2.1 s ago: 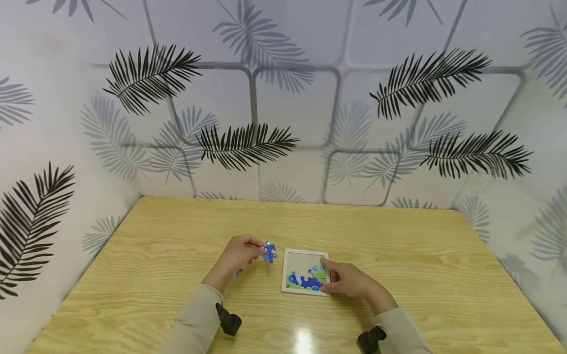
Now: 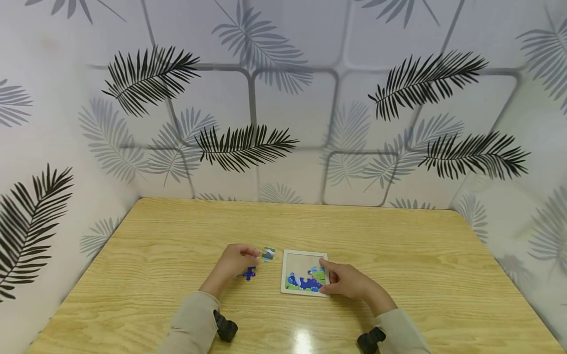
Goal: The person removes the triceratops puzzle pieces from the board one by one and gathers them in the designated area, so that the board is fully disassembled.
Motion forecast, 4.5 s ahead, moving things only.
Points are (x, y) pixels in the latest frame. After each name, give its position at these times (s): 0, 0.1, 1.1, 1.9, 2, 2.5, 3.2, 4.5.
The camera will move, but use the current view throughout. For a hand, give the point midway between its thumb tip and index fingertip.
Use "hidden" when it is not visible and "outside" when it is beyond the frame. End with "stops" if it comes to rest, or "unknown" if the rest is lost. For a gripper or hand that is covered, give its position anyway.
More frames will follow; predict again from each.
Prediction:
light blue and green puzzle piece: (317, 273) (317, 273) (318, 275) (319, 273) (319, 273) (318, 273) (310, 267) (269, 268)
left hand: (264, 252) (270, 252) (312, 263) (313, 265) (313, 265) (311, 262) (302, 255) (267, 258)

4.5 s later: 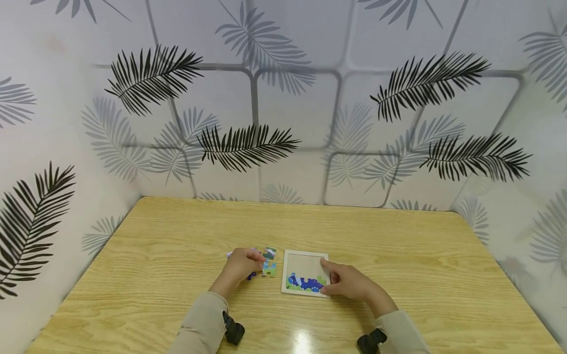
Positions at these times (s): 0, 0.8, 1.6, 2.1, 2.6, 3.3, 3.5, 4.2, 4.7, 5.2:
left hand: (267, 258) (270, 255) (289, 264) (292, 270) (294, 274) stops

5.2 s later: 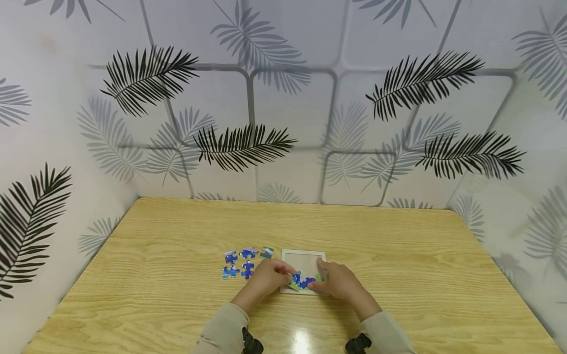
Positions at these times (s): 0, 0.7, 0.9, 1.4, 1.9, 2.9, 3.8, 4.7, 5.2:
blue puzzle corner piece with grass edge: (295, 280) (274, 278) (258, 282) (235, 289) (228, 290) stops
left hand: (294, 270) (274, 266) (260, 269) (237, 276) (231, 278) (246, 269) (297, 269) (299, 275) (298, 275)

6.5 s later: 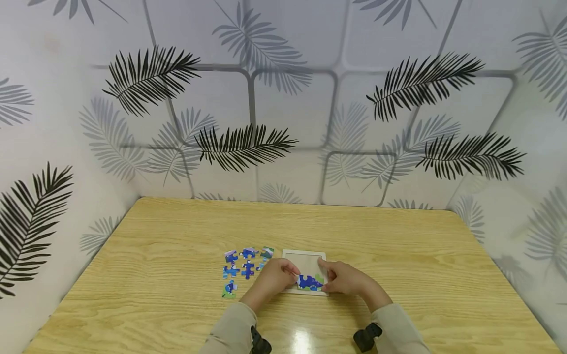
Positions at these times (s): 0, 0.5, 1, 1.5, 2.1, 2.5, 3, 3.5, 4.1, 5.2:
dark blue puzzle edge piece: (304, 282) (283, 276) (259, 281) (251, 288) stops
left hand: (298, 270) (276, 263) (256, 268) (247, 274) (245, 273) (250, 269) (279, 265) (307, 267) (313, 276) (313, 275)

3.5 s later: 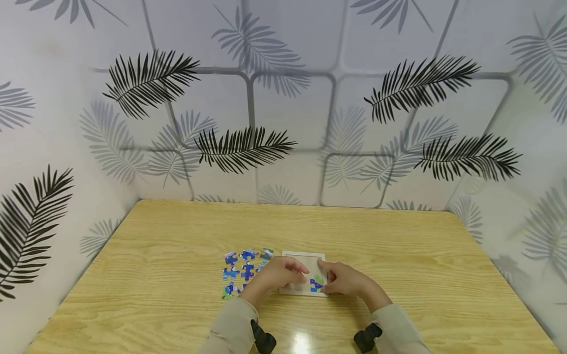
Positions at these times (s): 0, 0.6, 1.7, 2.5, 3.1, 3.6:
blue and green puzzle corner piece: (316, 285) (317, 285) (317, 285) (317, 285) (316, 284) (286, 280)
left hand: (306, 268) (312, 277) (313, 276) (312, 273) (311, 271) (283, 266)

